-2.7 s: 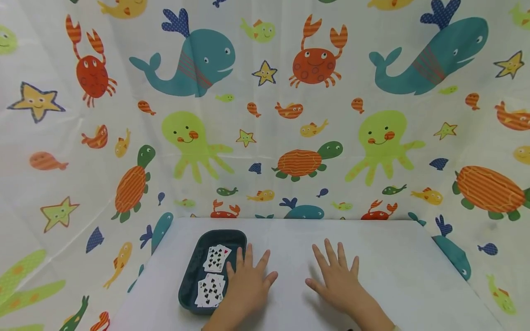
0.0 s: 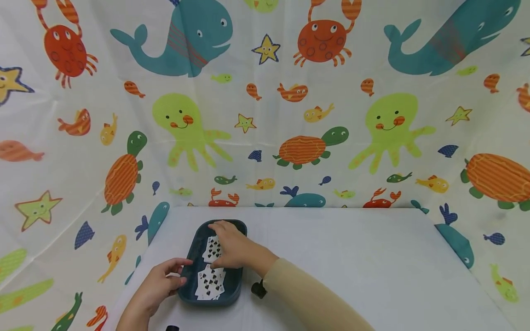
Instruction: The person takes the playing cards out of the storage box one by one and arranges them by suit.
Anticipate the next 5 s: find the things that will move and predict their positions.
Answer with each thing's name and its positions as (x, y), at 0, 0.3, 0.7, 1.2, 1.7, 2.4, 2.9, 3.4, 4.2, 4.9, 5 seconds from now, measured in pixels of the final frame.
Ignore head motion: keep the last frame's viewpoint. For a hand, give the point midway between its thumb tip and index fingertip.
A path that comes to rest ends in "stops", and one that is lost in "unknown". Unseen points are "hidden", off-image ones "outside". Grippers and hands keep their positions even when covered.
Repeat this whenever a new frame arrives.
nine of spades card: (214, 249) (214, 249) (214, 249) (211, 249) (211, 250) (211, 251) (209, 248) (208, 242) (232, 237) (259, 235) (262, 237)
right hand: (203, 246) (199, 248) (200, 247) (204, 250) (204, 250) (204, 249) (201, 246) (199, 241) (223, 238) (251, 236) (254, 238)

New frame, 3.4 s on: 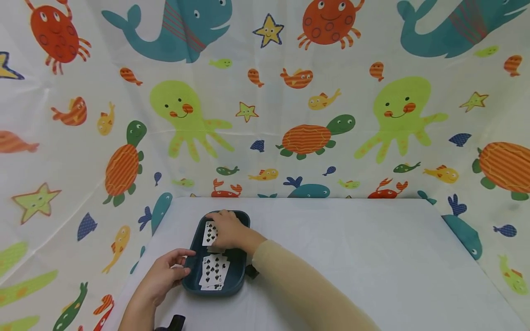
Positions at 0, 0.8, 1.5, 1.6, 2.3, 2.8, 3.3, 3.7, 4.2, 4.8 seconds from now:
nine of spades card: (211, 234) (235, 229) (262, 227) (265, 229) (273, 235) stops
right hand: (202, 233) (225, 230) (254, 228) (257, 229) (265, 237) (263, 236) (244, 223) (226, 227) (213, 236) (211, 241)

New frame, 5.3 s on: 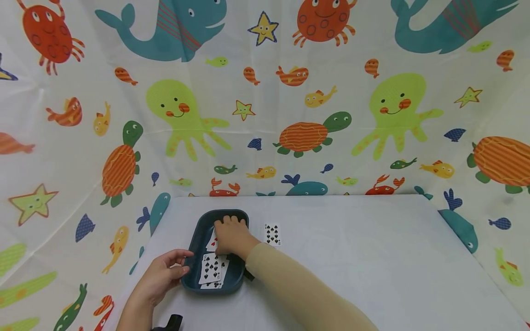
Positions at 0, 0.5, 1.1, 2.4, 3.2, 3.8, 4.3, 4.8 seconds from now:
eight of hearts card: (214, 241) (213, 240) (211, 233) (261, 233) (289, 234) (294, 234) stops
right hand: (210, 240) (208, 236) (203, 233) (254, 233) (284, 234) (288, 234) (288, 233) (277, 231)

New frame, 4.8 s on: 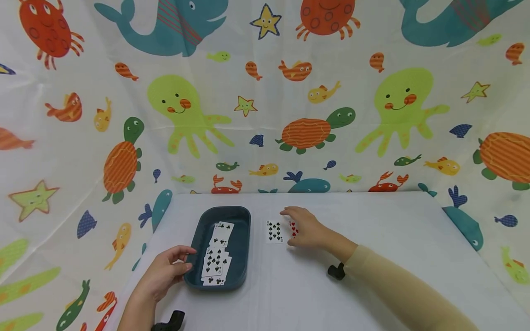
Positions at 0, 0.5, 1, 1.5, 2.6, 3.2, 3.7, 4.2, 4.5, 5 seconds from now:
four of clubs card: (222, 234) (222, 234) (222, 234) (222, 234) (217, 237) (217, 233) (217, 229) (224, 225) (232, 221) (247, 221)
right hand: (279, 229) (246, 225) (220, 227) (211, 230) (213, 234) (212, 231) (210, 227) (215, 223) (224, 221) (240, 221)

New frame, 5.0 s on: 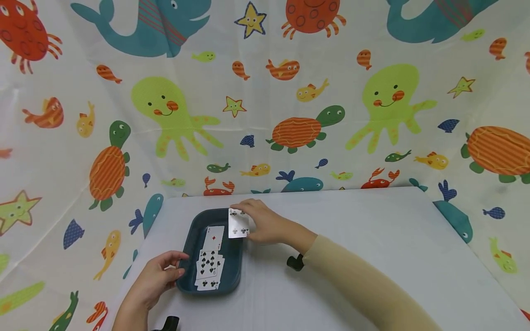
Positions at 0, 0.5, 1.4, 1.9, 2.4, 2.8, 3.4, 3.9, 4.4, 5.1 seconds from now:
four of clubs card: (238, 222) (263, 223) (307, 229) (314, 231) stops
right hand: (232, 223) (258, 221) (304, 227) (310, 229) (311, 230) (297, 229) (260, 232) (221, 239) (203, 240) (201, 240)

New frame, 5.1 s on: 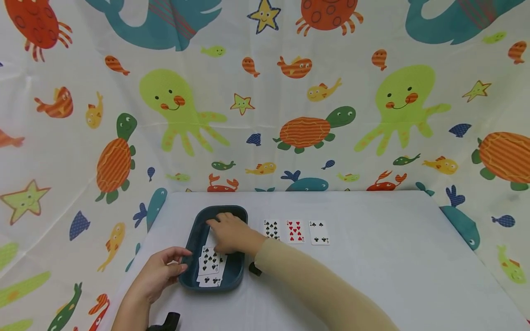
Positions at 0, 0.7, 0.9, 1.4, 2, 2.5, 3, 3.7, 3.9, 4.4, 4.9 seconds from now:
ace of diamonds card: (213, 237) (212, 238) (211, 238) (209, 234) (215, 231) (230, 229) (264, 224) (313, 228) (322, 231) (340, 233) (342, 232)
right hand: (204, 237) (207, 237) (205, 237) (201, 235) (206, 231) (221, 229) (257, 225) (306, 228) (317, 230) (335, 232) (336, 230)

